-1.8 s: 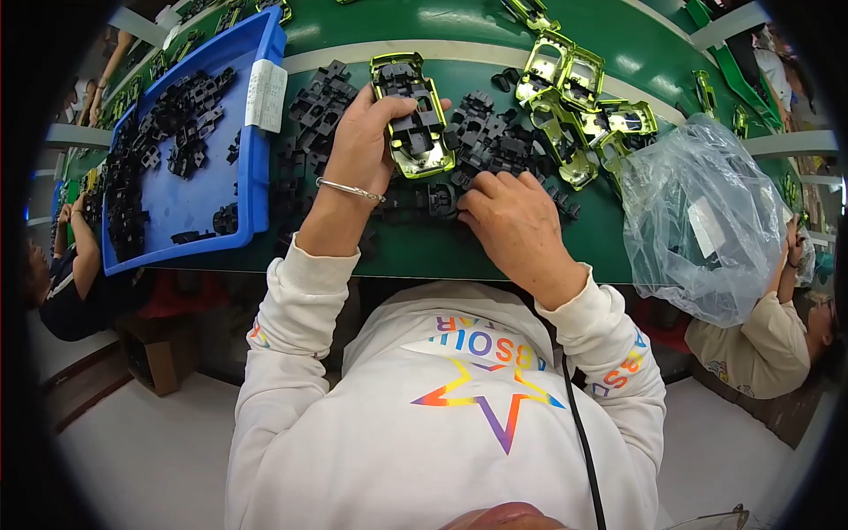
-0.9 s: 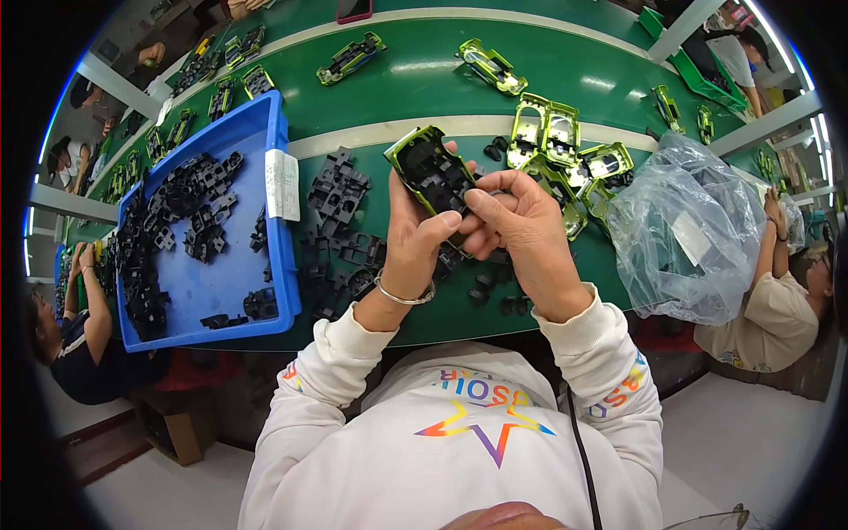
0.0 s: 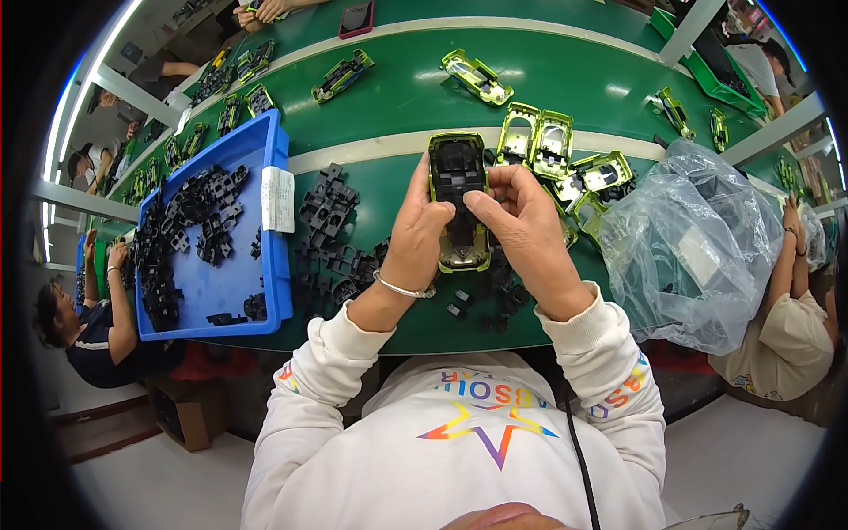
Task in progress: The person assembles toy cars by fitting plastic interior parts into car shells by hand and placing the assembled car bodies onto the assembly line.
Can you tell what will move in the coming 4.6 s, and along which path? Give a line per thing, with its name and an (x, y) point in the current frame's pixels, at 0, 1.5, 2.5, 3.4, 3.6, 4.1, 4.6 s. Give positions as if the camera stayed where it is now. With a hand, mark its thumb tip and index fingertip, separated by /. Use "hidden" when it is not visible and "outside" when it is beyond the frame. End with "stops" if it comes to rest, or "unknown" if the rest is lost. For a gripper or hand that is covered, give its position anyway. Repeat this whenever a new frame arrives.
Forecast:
lime green toy car shell with black interior: (460, 201) (349, 76) stops
lime green toy car shell: (476, 77) (419, 90) (380, 139) (419, 156) (423, 156) (430, 168) (378, 139)
black plastic car interior: hidden (428, 201) (443, 150) (417, 151) (422, 150) (426, 159) (380, 139)
left hand: (447, 208)/(443, 151) (400, 71)/(397, 80) (331, 114)/(366, 108) (374, 153)/(418, 133) (385, 152)/(429, 137) (420, 174)/(436, 150) (365, 128)/(386, 118)
right hand: (467, 197)/(478, 177) (459, 220)/(430, 205) (446, 175)/(456, 133) (439, 195)/(445, 144) (439, 199)/(443, 150) (445, 204)/(438, 167) (563, 279)/(564, 263)

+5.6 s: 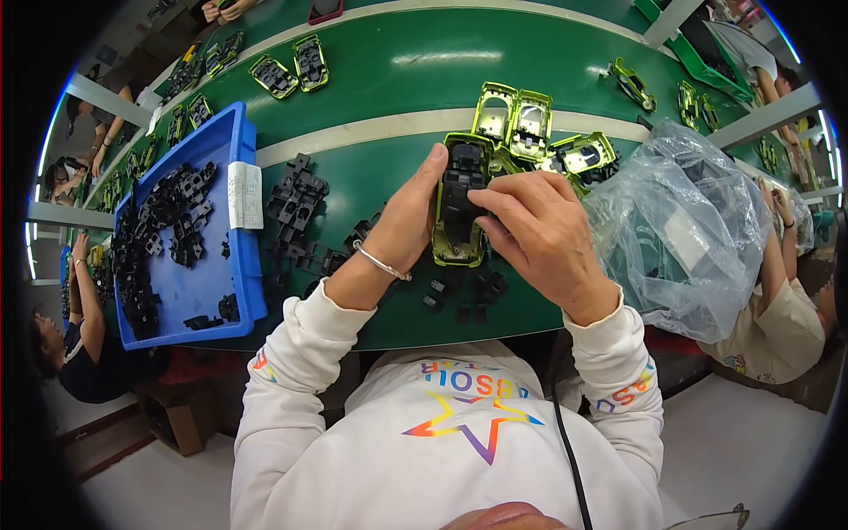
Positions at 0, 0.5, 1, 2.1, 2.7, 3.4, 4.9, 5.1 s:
lime green toy car shell: (462, 199) (449, 193) (456, 187) (442, 157) (399, 110) (325, 60) (307, 64) (307, 64)
lime green toy car shell: (510, 166) (510, 166) (510, 166) (510, 166) (510, 166) (507, 186) (486, 199) (460, 165)
black plastic car interior: (462, 189) (449, 184) (456, 178) (442, 153) (399, 108) (325, 57) (307, 63) (307, 63)
left hand: (434, 148)/(478, 158) (441, 162)/(464, 143) (447, 195)/(452, 135) (441, 143)/(453, 124) (402, 93)/(406, 86) (328, 41)/(303, 31) (479, 163)/(516, 152) (447, 127)/(481, 109)
right hand: (490, 223)/(484, 199) (478, 208)/(473, 186) (475, 197)/(477, 174) (481, 172)/(480, 142) (503, 230)/(500, 210) (511, 233)/(534, 189) (552, 244)/(555, 226) (537, 281)/(546, 269)

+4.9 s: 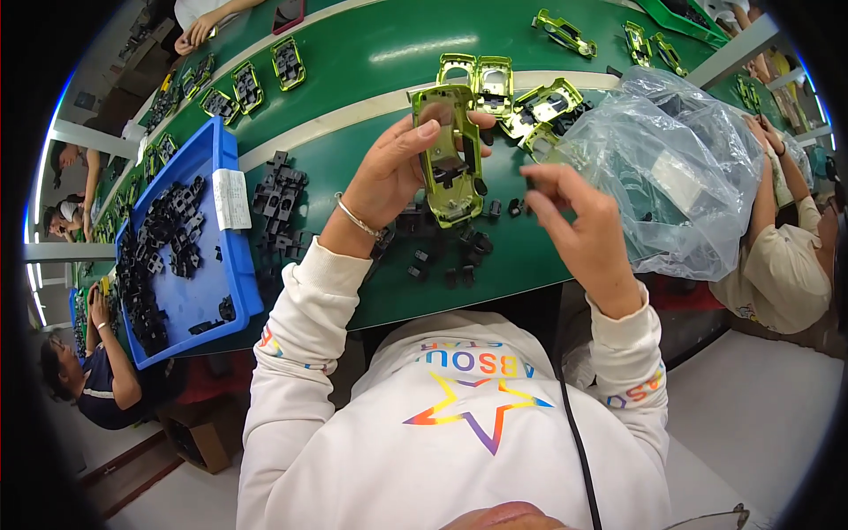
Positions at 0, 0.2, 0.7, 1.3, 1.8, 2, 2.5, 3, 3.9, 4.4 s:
lime green toy car shell: (449, 155) (422, 130) (394, 114) (334, 141) (372, 150) (380, 149) (377, 140) (372, 138) (383, 146) (354, 112)
black plastic car interior: (441, 215) (441, 215) (441, 215) (447, 193) (407, 169) (398, 149) (384, 141) (380, 140) (384, 140) (354, 110)
left hand: (434, 120)/(475, 109) (399, 94)/(437, 75) (365, 81)/(397, 62) (292, 116)/(326, 93) (318, 125)/(367, 100) (322, 131)/(379, 103) (327, 129)/(389, 105) (320, 130)/(381, 103) (379, 127)/(412, 112) (352, 92)/(360, 83)
right hand: (526, 192)/(525, 173) (526, 240)/(534, 227) (490, 219)/(495, 205) (446, 231)/(452, 195) (436, 209)/(426, 158) (415, 192)/(420, 143) (402, 181)/(405, 134) (399, 177)/(405, 129) (421, 182)/(397, 136) (471, 207)/(458, 190)

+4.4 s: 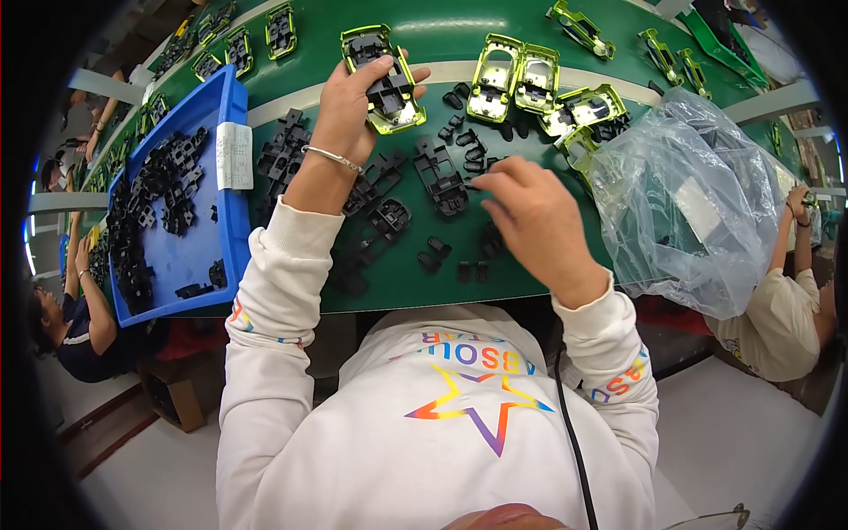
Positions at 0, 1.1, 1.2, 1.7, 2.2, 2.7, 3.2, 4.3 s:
lime green toy car shell: (383, 79) (412, 102) (412, 102) (411, 111) (425, 118) (367, 16) (342, 3) (342, 3)
lime green toy car shell: (580, 29) (580, 29) (580, 29) (580, 29) (580, 29) (580, 29) (580, 29) (322, 61)
black plastic car interior: (382, 77) (410, 94) (410, 94) (405, 94) (422, 100) (370, 9) hidden outside
left hand: (386, 57)/(394, 49) (388, 84)/(413, 61) (413, 97)/(413, 61) (419, 120)/(405, 61) (420, 125)/(423, 72) (363, 10)/(365, 6) outside (309, 43)/(344, 35)
right hand: (496, 201)/(486, 182) (459, 105)/(455, 104) (457, 102)/(454, 104) (440, 122)/(448, 100) (438, 111)/(446, 100) (516, 181)/(518, 174) (503, 189)/(504, 179) (460, 202)/(453, 177)

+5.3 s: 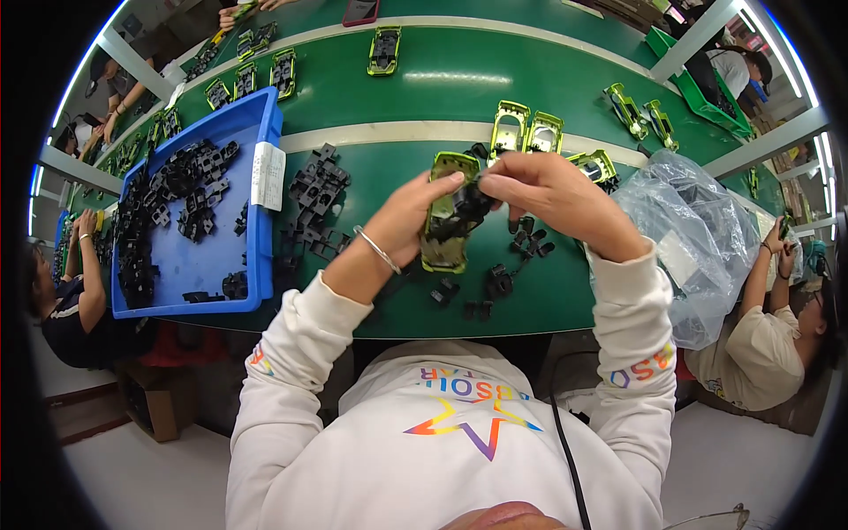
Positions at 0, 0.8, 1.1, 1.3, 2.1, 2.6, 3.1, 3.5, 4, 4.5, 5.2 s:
lime green toy car shell: (449, 212) (467, 180) (465, 173) (463, 157) (465, 132) (454, 133) (444, 128) (447, 115) (444, 131) (426, 120) (464, 150)
black plastic car interior: (462, 208) (463, 166) (457, 183) (450, 179) (433, 172) (424, 169) (423, 167) (423, 163) (426, 168) (422, 161) (436, 172)
left hand: (454, 173)/(468, 176) (414, 153)/(456, 144) (406, 155)/(451, 149) (403, 156)/(451, 145) (392, 156)/(441, 143) (382, 158)/(434, 142) (380, 155)/(432, 139) (378, 153)/(434, 134) (382, 157)/(432, 141) (379, 148)/(434, 135) (431, 156)/(438, 138)
right hand: (487, 190)/(485, 193) (483, 194)/(482, 153) (466, 222)/(468, 175) (464, 214)/(478, 170) (449, 209)/(464, 169) (437, 212)/(445, 172) (437, 210)/(443, 168) (439, 207)/(450, 162) (439, 209)/(446, 173) (436, 203)/(437, 160) (512, 178)/(509, 158)

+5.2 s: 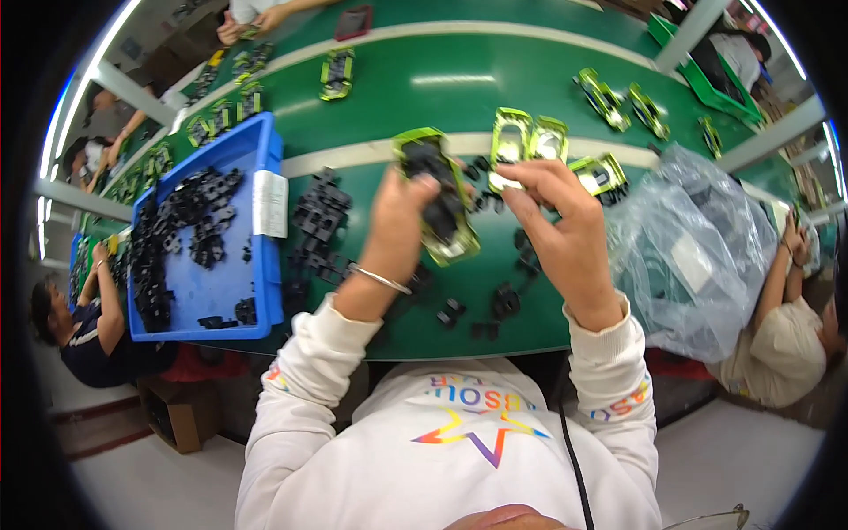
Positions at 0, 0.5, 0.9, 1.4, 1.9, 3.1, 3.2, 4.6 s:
lime green toy car shell: (436, 195) (398, 152) (429, 189) (446, 202) (458, 210) (440, 213) (441, 214) (431, 116)
black plastic car interior: (435, 189) (397, 149) (429, 186) (446, 199) (457, 205) (440, 207) (440, 209) (431, 113)
small black plastic seat piece: hidden (524, 231) (522, 229) (477, 202) (472, 209) (452, 221) (452, 221) (431, 117)
left hand: (425, 177)/(432, 155) (393, 129)/(404, 124) (415, 155)/(442, 161) (433, 171)/(451, 169) (446, 183)/(464, 170) (441, 194)/(446, 176) (438, 194)/(445, 177) (425, 111)/(430, 99)
right hand: (509, 197)/(504, 176) (529, 234)/(532, 224) (532, 230)/(530, 223) (492, 203)/(492, 192) (468, 230)/(471, 191) (461, 223)/(457, 188) (465, 221)/(460, 189) (501, 226)/(499, 211)

